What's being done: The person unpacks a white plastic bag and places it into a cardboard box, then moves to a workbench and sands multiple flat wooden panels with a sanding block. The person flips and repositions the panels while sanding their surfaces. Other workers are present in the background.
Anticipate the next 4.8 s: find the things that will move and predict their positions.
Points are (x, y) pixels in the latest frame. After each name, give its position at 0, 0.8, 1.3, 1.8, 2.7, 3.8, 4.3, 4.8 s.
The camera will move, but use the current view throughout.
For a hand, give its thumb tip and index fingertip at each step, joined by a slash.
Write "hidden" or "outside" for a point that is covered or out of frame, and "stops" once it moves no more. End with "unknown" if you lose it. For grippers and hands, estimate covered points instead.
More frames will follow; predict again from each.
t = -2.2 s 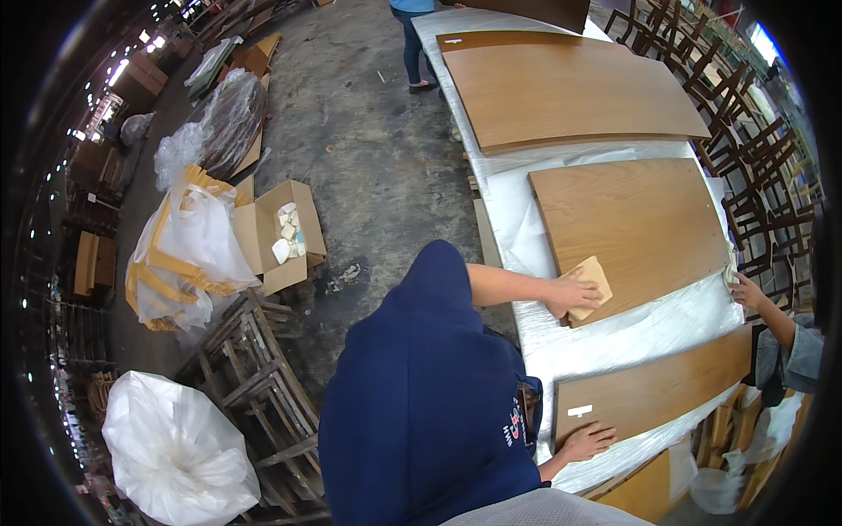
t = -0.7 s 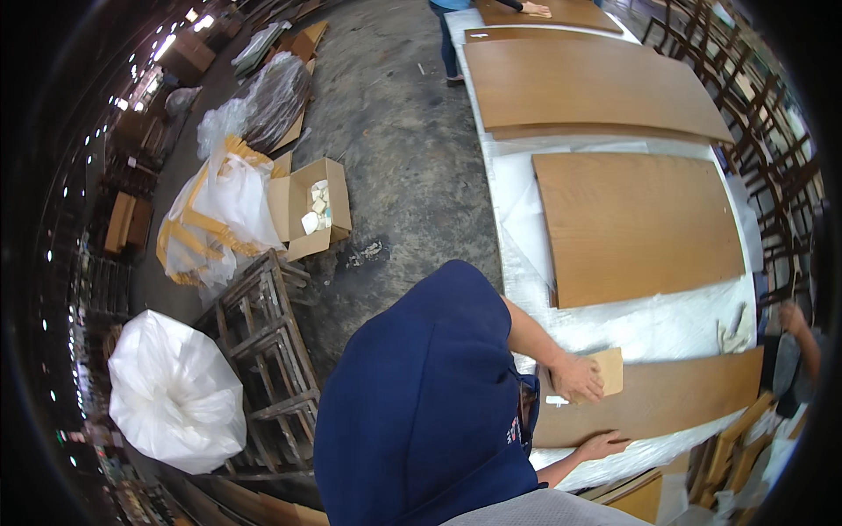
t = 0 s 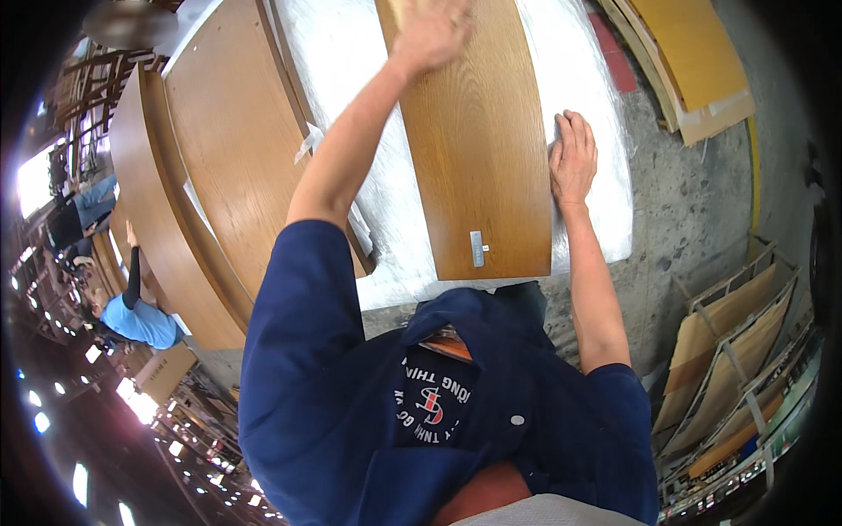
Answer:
tan sandpaper sheet: (405, 11) (522, 231) (483, 239) (407, 303) (394, 242) (473, 210) (544, 194) (526, 209)
long narrow wooden panel: (471, 105) (471, 105) (471, 105) (471, 105) (458, 87) (532, 79) (584, 136) (580, 193)
left hand: (476, 37)/(479, 7) (530, 275)/(548, 251) (507, 281)/(515, 255) (417, 333)/(407, 318) (419, 267)/(412, 251) (507, 219)/(495, 214) (549, 209)/(544, 191) (521, 253)/(530, 227)
right hand: (563, 142)/(563, 118) (587, 137)/(594, 117) (548, 225)/(557, 200) (479, 248)/(484, 214) (529, 198)/(556, 170) (618, 214)/(602, 213) (635, 286)/(655, 267) (611, 306)/(646, 281)

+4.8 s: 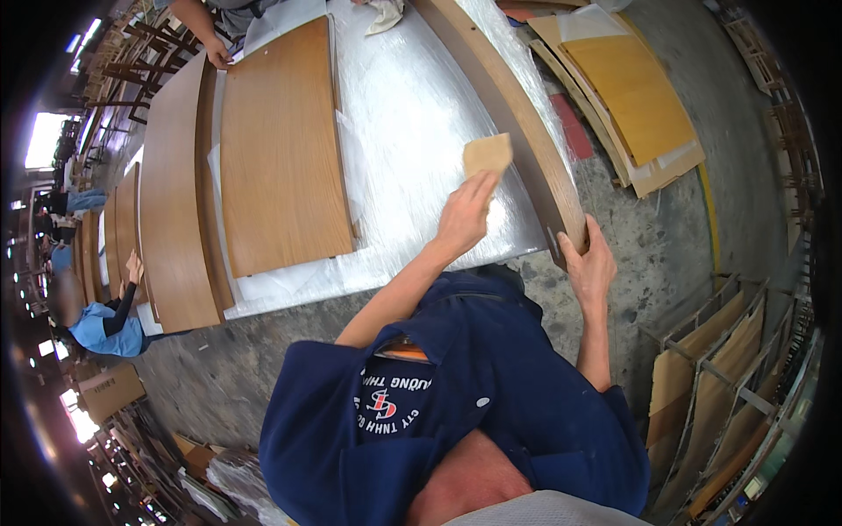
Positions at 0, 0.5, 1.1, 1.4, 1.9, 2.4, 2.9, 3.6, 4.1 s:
tan sandpaper sheet: (487, 158) (572, 204) (513, 77) (432, 119) (408, 174) (416, 216) (415, 203) (418, 146) (425, 173)
long narrow wooden panel: (513, 112) (497, 100) (503, 101) (462, 113) (457, 136) (462, 148) stops
left hand: (486, 197)/(490, 171) (540, 241)/(572, 223) (507, 117)/(520, 91) (460, 143)/(448, 119) (403, 175)/(402, 156) (423, 250)/(417, 228) (413, 212)/(405, 204) (417, 176)/(413, 171) (416, 202)/(420, 195)
right hand: (566, 236)/(591, 216) (554, 251)/(574, 239) (561, 243)/(571, 248) (505, 264)/(520, 268) (455, 244)/(464, 239) (469, 113)/(473, 92) (433, 224)/(434, 196) (495, 197)/(487, 181) (494, 189)/(488, 167)

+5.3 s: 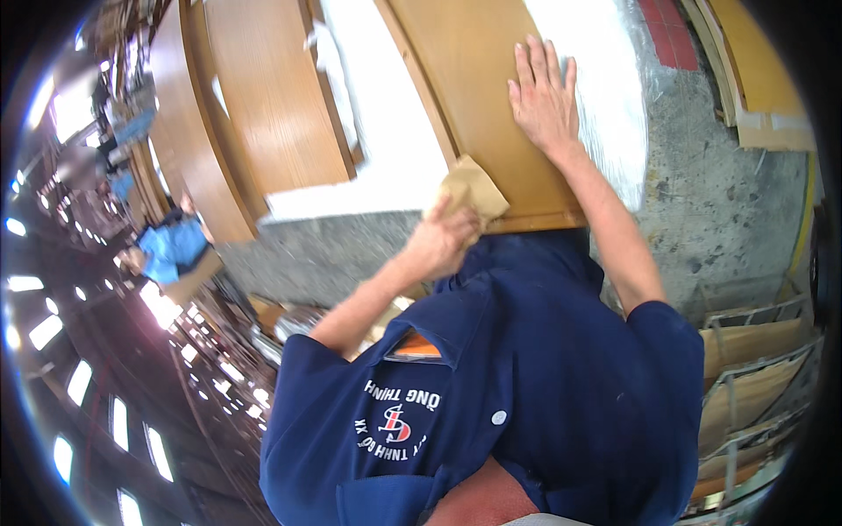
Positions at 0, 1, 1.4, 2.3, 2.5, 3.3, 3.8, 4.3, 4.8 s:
tan sandpaper sheet: (470, 193) (432, 279) (519, 123) (571, 178) (500, 198) (432, 309) (359, 219) (346, 196) (341, 195)
long narrow wooden panel: (467, 59) (467, 59) (467, 59) (467, 59) (467, 59) outside outside outside outside
left hand: (457, 249)/(473, 231) (448, 298)/(441, 284) (552, 159)/(546, 120) (575, 223)/(590, 193) (516, 251)/(510, 219) (442, 318)/(432, 303) (370, 240)/(363, 223) (330, 210)/(345, 194) (324, 210)/(340, 196)
right hand: (515, 84)/(520, 49) (535, 176)/(518, 147) outside outside (443, 45)/(424, 9) (440, 5)/outside outside outside outside

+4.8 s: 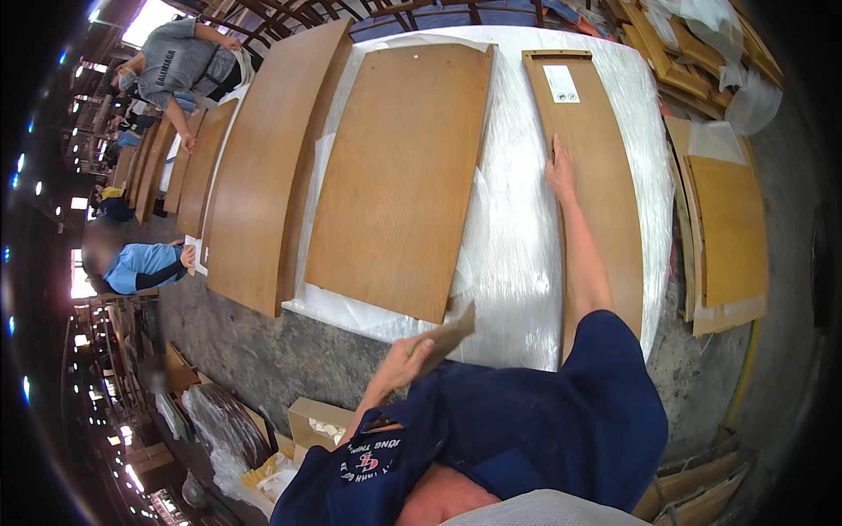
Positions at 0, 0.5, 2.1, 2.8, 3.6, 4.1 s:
tan sandpaper sheet: (447, 335) (493, 251) (568, 293) (601, 91) (576, 375) (590, 246)
long narrow wooden panel: (599, 210) (604, 260) (594, 262) stops
left hand: (431, 343)/(438, 334) (476, 286)/(495, 258) (555, 312)/(566, 312) (603, 114)/(614, 101) (563, 382)/(570, 381) (581, 271)/(600, 252)
right hand: (552, 162)/(557, 137) (563, 216)/(571, 195) (602, 209)/(612, 196) (601, 183)/(617, 170) (602, 189)/(613, 172) (614, 304)/(634, 291)

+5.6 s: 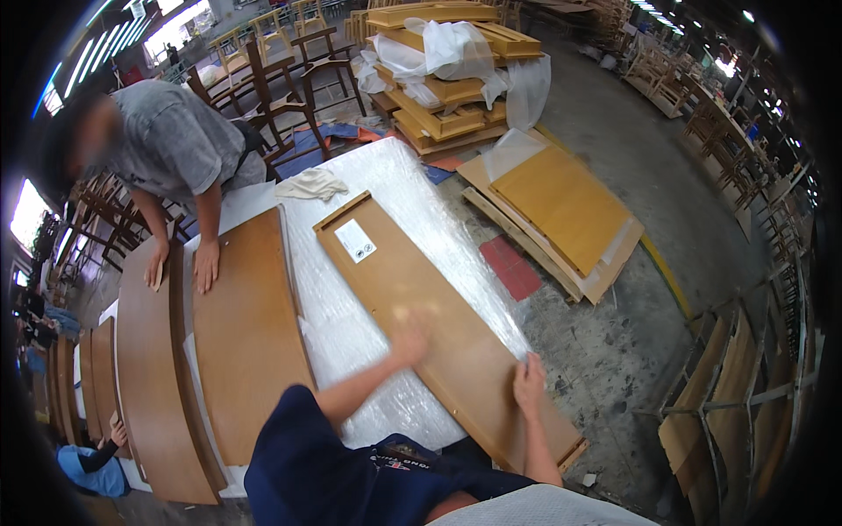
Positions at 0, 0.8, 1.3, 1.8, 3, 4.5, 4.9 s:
tan sandpaper sheet: (416, 320) (423, 360) (426, 332) (477, 418) (421, 340) (436, 395) (428, 376)
left hand: (423, 339)/(421, 314) (428, 389)/(434, 374) (436, 361)/(437, 339) (484, 450)/(485, 425) (451, 351)/(437, 335) (439, 377)/(419, 386) (432, 352)/(413, 370)
right hand: (522, 367)/(529, 357) (537, 433)/(556, 423) (476, 428)/(486, 406) (549, 449)/(571, 439) (555, 427)/(540, 425) (424, 262)/(404, 258) (403, 260)/(381, 255)

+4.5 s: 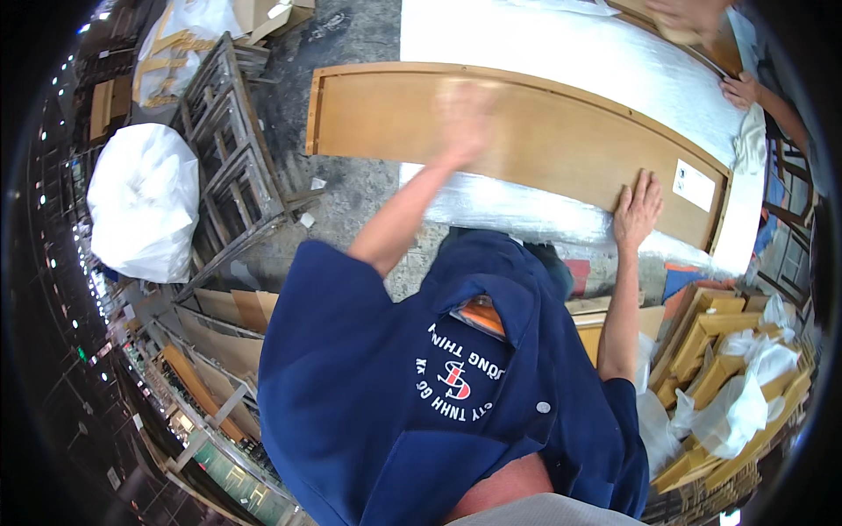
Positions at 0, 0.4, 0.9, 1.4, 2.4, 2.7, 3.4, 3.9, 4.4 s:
tan sandpaper sheet: (467, 103) (494, 106) (704, 176) (416, 49) (616, 88) (321, 77) (324, 112) (405, 101) (598, 108)
long narrow wooden panel: (533, 135) (533, 135) (533, 135) (549, 138) (568, 137) (552, 139) (514, 118) (554, 128) (560, 124)
left hand: (486, 118)/(487, 91) (520, 126)/(510, 95) (698, 197)/(709, 181) (429, 74)/(424, 54) (589, 124)/(617, 106) (353, 92)/(343, 74) (326, 112)/(322, 110) (413, 126)/(394, 103) (601, 122)/(598, 112)
right hand: (624, 189)/(641, 170) (639, 168)/(657, 150) (699, 235)/(712, 230) (708, 205)/(725, 208) (708, 201)/(713, 210) (709, 229)/(713, 235) (487, 79)/(498, 70) (481, 81)/(492, 73) (628, 107)/(636, 93)

